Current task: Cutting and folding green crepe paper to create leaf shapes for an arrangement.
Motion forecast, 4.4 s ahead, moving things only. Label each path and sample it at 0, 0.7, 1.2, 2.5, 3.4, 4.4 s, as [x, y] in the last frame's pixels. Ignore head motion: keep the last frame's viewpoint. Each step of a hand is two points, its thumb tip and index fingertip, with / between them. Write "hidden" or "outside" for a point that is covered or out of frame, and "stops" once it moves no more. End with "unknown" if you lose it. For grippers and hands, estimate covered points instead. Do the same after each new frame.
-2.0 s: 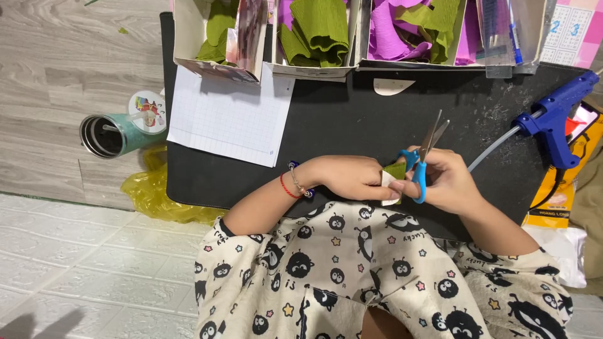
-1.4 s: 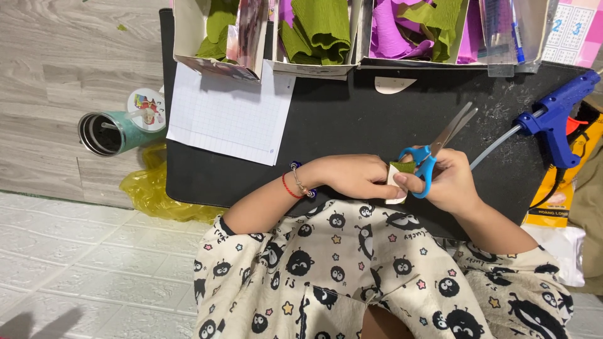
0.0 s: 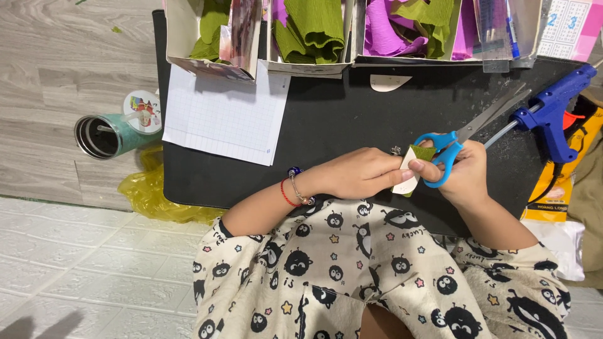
blue-handled scissors: [457, 140] [463, 137] [464, 138] [463, 137] [447, 178] [417, 185]
green crepe paper with white leaf template: [412, 168] [417, 165] [418, 166] [417, 164] [380, 119] [382, 141]
left hand: [407, 170]/[381, 187] [406, 178]/[379, 184] [406, 178]/[382, 184] [406, 179]/[381, 183] [379, 138]/[382, 152] [386, 151]/[378, 173]
right hand: [414, 161]/[427, 152] [417, 158]/[430, 154] [418, 156]/[431, 153] [417, 154]/[429, 153] [434, 208]/[424, 188] [411, 213]/[413, 201]

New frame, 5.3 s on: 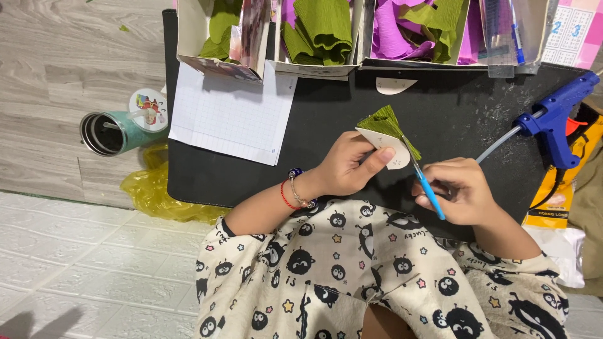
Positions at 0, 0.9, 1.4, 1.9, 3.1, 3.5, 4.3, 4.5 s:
blue-handled scissors: [420, 175] [426, 173] [428, 170] [429, 170] [511, 148] [486, 160] [489, 153] [519, 145]
green crepe paper with white leaf template: [388, 137] [400, 141] [400, 141] [403, 143] [409, 133] [425, 164] [425, 166] [419, 158]
left hand: [394, 149]/[373, 171] [395, 160]/[394, 166] [394, 160]/[401, 161] [396, 159]/[387, 168] [397, 150]/[392, 155] [409, 175]/[395, 177] [410, 175]/[393, 183] [408, 171]/[380, 178]
right hand: [413, 196]/[422, 198] [423, 202]/[423, 189] [427, 201]/[433, 191] [430, 202]/[436, 191] [504, 184]/[499, 157] [421, 168]/[441, 149] [430, 164]/[447, 148] [496, 170]/[483, 148]

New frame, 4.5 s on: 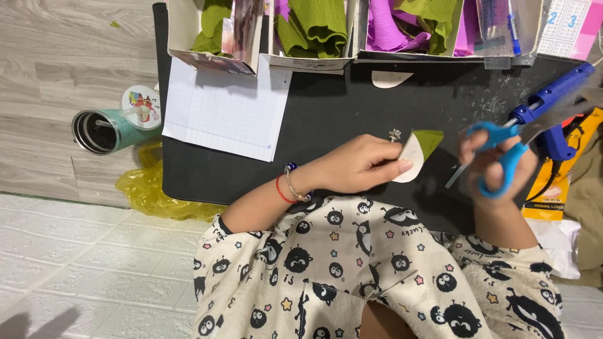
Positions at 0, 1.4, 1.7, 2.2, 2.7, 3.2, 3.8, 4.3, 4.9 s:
blue-handled scissors: [516, 139] [432, 162] [429, 163] [429, 162] [429, 163] [483, 168] [484, 142] [474, 132] [477, 131]
green crepe paper with white leaf template: [416, 153] [403, 133] [404, 131] [406, 133] [406, 134] [397, 120] [425, 154] [420, 152] [418, 154]
left hand: [405, 167]/[378, 174] [397, 151]/[376, 162] [396, 149]/[379, 162] [400, 151]/[379, 163] [399, 152]/[378, 162] [392, 141]/[370, 156] [414, 166]/[404, 162] [409, 161]/[416, 152] [409, 164]/[416, 152]
right hand: [494, 165]/[480, 143] [433, 189]/[431, 179] [426, 187]/[419, 173] [427, 189]/[428, 179] [433, 194]/[436, 185] [484, 198]/[473, 183] [426, 155]/[439, 142] [425, 150]/[435, 139] [427, 148]/[436, 138]

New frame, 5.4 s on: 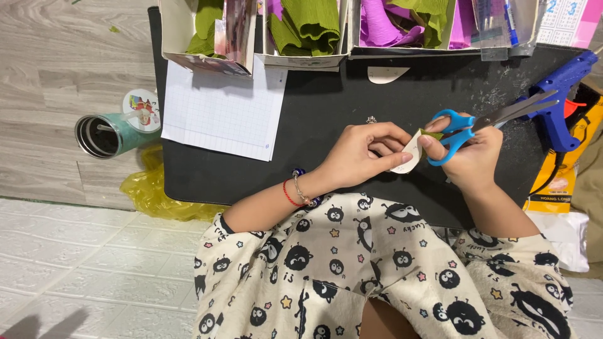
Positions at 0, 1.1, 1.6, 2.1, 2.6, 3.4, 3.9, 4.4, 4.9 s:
blue-handled scissors: [474, 126] [433, 155] [425, 148] [422, 145] [425, 144] [445, 165] [507, 124] [491, 116] [493, 117]
green crepe paper with white leaf template: [414, 150] [378, 104] [390, 110] [397, 115] [399, 112] [384, 97] [429, 145] [429, 137] [429, 138]
left hand: [406, 161]/[411, 145] [371, 121]/[363, 93] [382, 128]/[375, 100] [385, 134]/[372, 114] [388, 133]/[382, 123] [375, 119]/[368, 108] [416, 164]/[419, 158] [415, 152]/[421, 142] [416, 151]/[424, 144]
right hand: [422, 141]/[431, 132] [440, 182]/[450, 182] [423, 173]/[426, 170] [423, 173]/[427, 170] [423, 172]/[432, 171] [452, 196]/[431, 174] [432, 143]/[453, 121] [433, 127]/[450, 116] [434, 127]/[450, 117]

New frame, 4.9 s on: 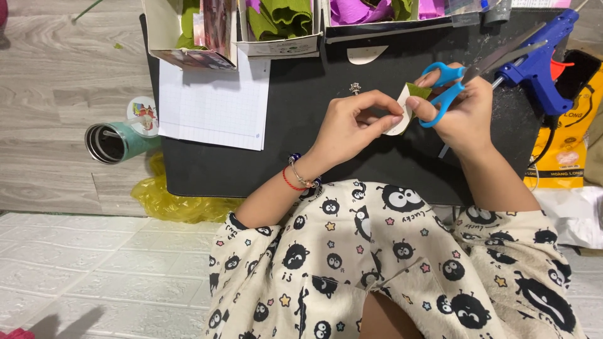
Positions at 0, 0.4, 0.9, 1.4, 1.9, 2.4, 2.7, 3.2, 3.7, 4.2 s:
blue-handled scissors: [465, 78] [466, 81] [469, 82] [467, 83] [486, 69] [425, 115] [412, 111] [409, 109] [409, 108] [413, 106]
green crepe paper with white leaf template: [406, 106] [409, 107] [411, 110] [408, 111] [405, 104] [354, 64] [367, 75] [376, 78] stops
left hand: [394, 119]/[400, 111] [399, 122]/[403, 115] [400, 123]/[404, 116] [398, 124]/[403, 117] [393, 121]/[397, 110] [350, 85]/[347, 72] [363, 96]/[361, 80] [372, 99]/[371, 85] stops
right hand: [410, 96]/[426, 85] [412, 107]/[426, 89] [414, 110]/[426, 90] [412, 111]/[425, 91] [432, 96]/[440, 69] [436, 143]/[443, 143] [418, 137]/[423, 140] [413, 136]/[416, 136] [413, 137]/[420, 137] [416, 132]/[424, 135]

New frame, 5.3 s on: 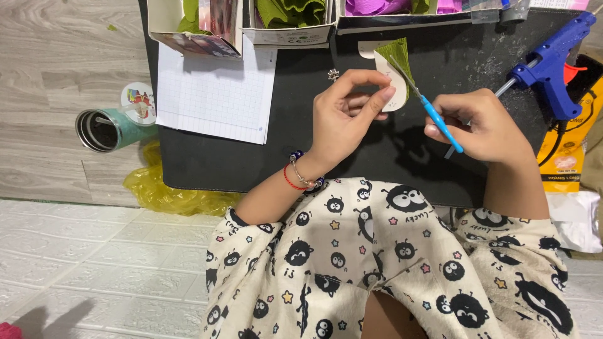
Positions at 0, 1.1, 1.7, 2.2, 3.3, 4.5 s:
left hand: [388, 96]/[385, 83] [389, 98]/[386, 85] [390, 103]/[387, 88] stops

